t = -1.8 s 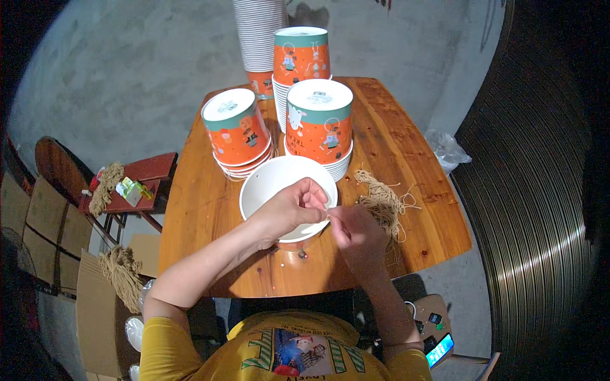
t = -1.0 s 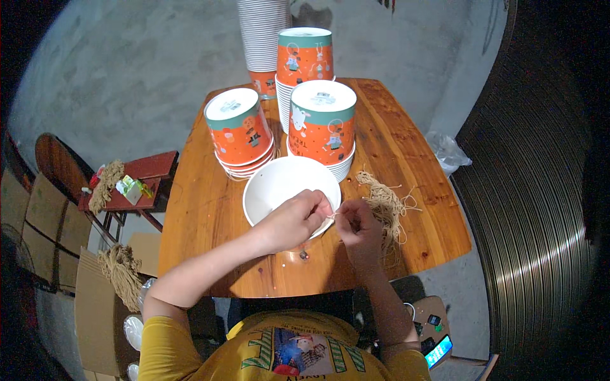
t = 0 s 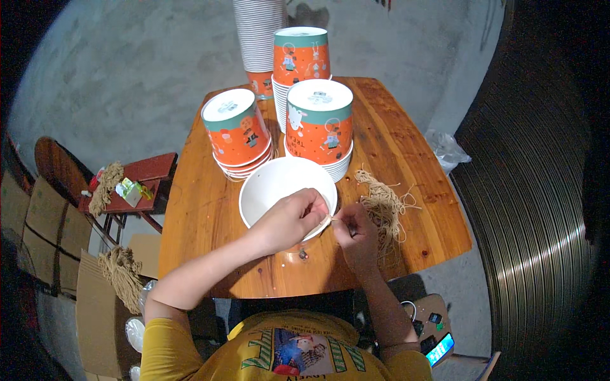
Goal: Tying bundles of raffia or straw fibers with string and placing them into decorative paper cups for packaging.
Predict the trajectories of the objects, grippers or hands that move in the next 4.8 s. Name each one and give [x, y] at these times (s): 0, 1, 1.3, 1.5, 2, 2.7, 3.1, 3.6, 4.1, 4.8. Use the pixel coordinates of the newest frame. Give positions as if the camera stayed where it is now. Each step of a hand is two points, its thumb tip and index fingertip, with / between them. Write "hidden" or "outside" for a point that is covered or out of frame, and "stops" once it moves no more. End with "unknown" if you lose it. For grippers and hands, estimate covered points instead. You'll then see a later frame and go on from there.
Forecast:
orange paper bucket: [287, 200] [300, 201] [289, 199] [303, 199] [283, 197] [285, 191] [287, 192] [279, 195] [254, 190] [254, 190]
piece of tan twine: [330, 218] [302, 210] [294, 211] [326, 230] [296, 212] [295, 200] [289, 195] [289, 174] [273, 179] [276, 192]
left hand: [323, 214]/[319, 212] [295, 202]/[290, 204] [287, 213]/[284, 206] [297, 242]/[296, 230] [281, 237]/[283, 223] [281, 231]/[277, 223] [283, 238]/[284, 228] [225, 210]/[234, 199] [285, 214]/[275, 185] [296, 229]/[294, 226]
right hand: [334, 222]/[339, 220] [310, 217]/[317, 214] [305, 221]/[313, 215] [334, 239]/[332, 227] [306, 207]/[304, 203] [306, 176]/[308, 181] [298, 178]/[304, 177] [344, 145]/[333, 148] [321, 156]/[308, 159] [324, 214]/[320, 197]

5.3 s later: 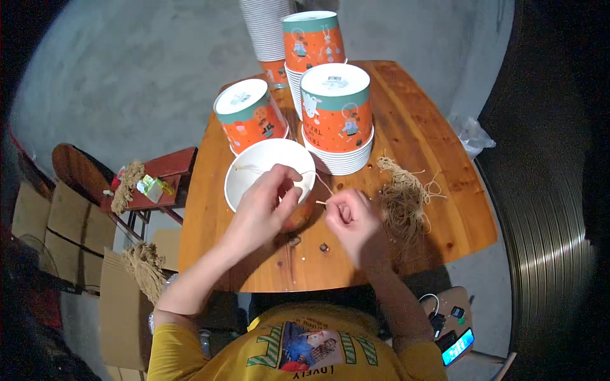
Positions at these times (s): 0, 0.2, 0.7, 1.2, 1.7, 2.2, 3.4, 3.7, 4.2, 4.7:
piece of tan twine: [307, 173] [304, 173] [302, 175] [299, 174] [304, 176] [294, 182] [318, 179] [299, 189] [299, 188] [317, 201]
left hand: [297, 194]/[294, 182] [299, 204]/[297, 189] [293, 208]/[302, 188] [300, 195]/[302, 194] [295, 183]/[295, 187] [283, 187]/[285, 189] [301, 192]/[302, 197] [301, 198]/[304, 197] [312, 202]/[312, 204] [314, 202]/[316, 200]
right hand: [328, 208]/[330, 206] [325, 203]/[332, 200] [317, 203]/[325, 200] [313, 200]/[320, 198] [313, 202]/[313, 188] [293, 211]/[293, 203] [333, 211]/[325, 202] [312, 199]/[302, 191] [307, 187]/[305, 181] [321, 209]/[324, 201]

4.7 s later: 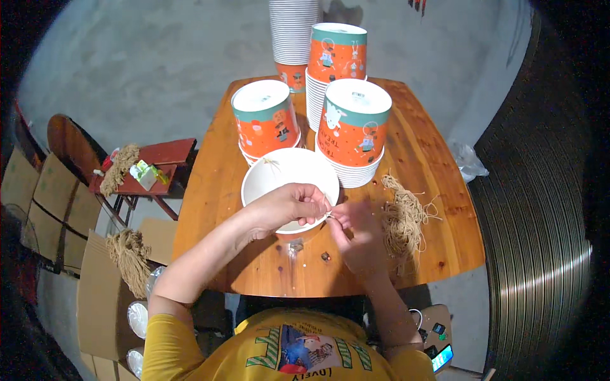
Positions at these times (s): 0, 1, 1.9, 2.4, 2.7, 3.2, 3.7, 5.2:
piece of tan twine: [328, 211] [338, 208] [321, 195] [323, 192] [333, 203] [329, 210] [329, 211] [326, 207]
left hand: [326, 212]/[327, 211] [335, 212]/[334, 207] [329, 204]/[329, 198] [328, 211]/[324, 194] [324, 216]/[324, 196] [325, 216]/[324, 198] [323, 213]/[321, 201] [318, 209]/[315, 206]
right hand: [330, 219]/[336, 212] [343, 211]/[341, 209] [336, 216]/[335, 210] [338, 201]/[326, 196] [343, 213]/[342, 209] [340, 212]/[339, 208] [337, 212]/[339, 209] [329, 213]/[334, 213]

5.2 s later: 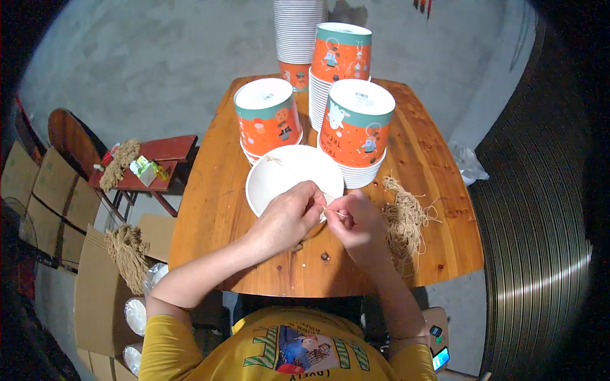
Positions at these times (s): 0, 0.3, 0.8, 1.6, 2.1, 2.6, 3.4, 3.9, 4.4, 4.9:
left hand: [319, 209]/[316, 205] [322, 208]/[316, 204] [322, 209]/[317, 205] [318, 204]/[315, 198] [319, 209]/[320, 206] [318, 204]/[316, 204] [318, 209]/[317, 206] [318, 205]/[315, 203] [322, 208]/[322, 191] [321, 207]/[319, 189]

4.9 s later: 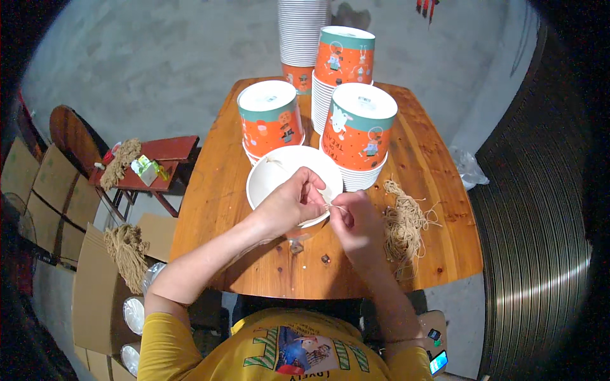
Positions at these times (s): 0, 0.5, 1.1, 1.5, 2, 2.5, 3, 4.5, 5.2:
orange paper bucket: [295, 190] [294, 191] [295, 191] [295, 191] [294, 190] [293, 191] [292, 191] [253, 216] [270, 109]
piece of tan twine: [329, 203] [328, 205] [327, 205] [330, 205] [330, 208] [329, 210] [303, 172] hidden [271, 164]
left hand: [323, 210]/[321, 192] [322, 208]/[318, 190] [324, 207]/[321, 192] [329, 208]/[325, 197] [320, 207]/[316, 204] [319, 208]/[314, 207] [304, 231]/[299, 222] [248, 161]/[256, 148] [230, 171]/[235, 167]
right hand: [334, 209]/[338, 205] [335, 211]/[336, 204] [335, 208]/[335, 208] [335, 202]/[331, 203] [342, 204]/[340, 205] [332, 213]/[335, 209] [343, 213]/[343, 203] [306, 193]/[307, 190] [303, 136]/[299, 144]

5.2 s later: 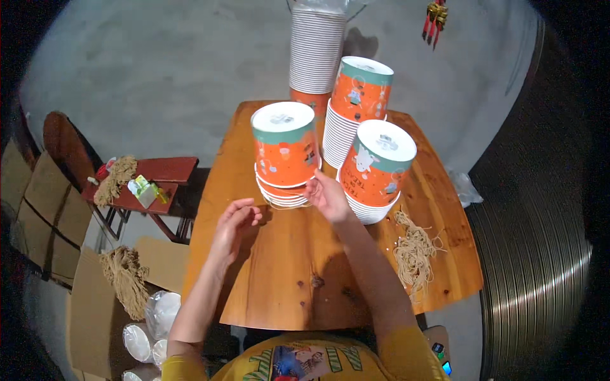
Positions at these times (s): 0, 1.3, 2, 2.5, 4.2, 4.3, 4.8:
orange paper bucket: [377, 163] [373, 164] [400, 129] [332, 220] [311, 232] stops
piece of tan twine: hidden hidden hidden hidden [366, 270] [369, 271] [352, 285]
left hand: [246, 207]/[251, 201] [331, 218]/[325, 196] [344, 210]/[338, 187] [322, 257]/[323, 235] [359, 282]/[361, 285] [350, 287]/[351, 291] [344, 285]/[338, 281]
right hand: [319, 169]/[314, 177] [394, 158]/[397, 154] [431, 141]/[434, 138] [433, 241]/[435, 242] [382, 254]/[382, 256] [382, 261]/[382, 261] [366, 286]/[368, 281]

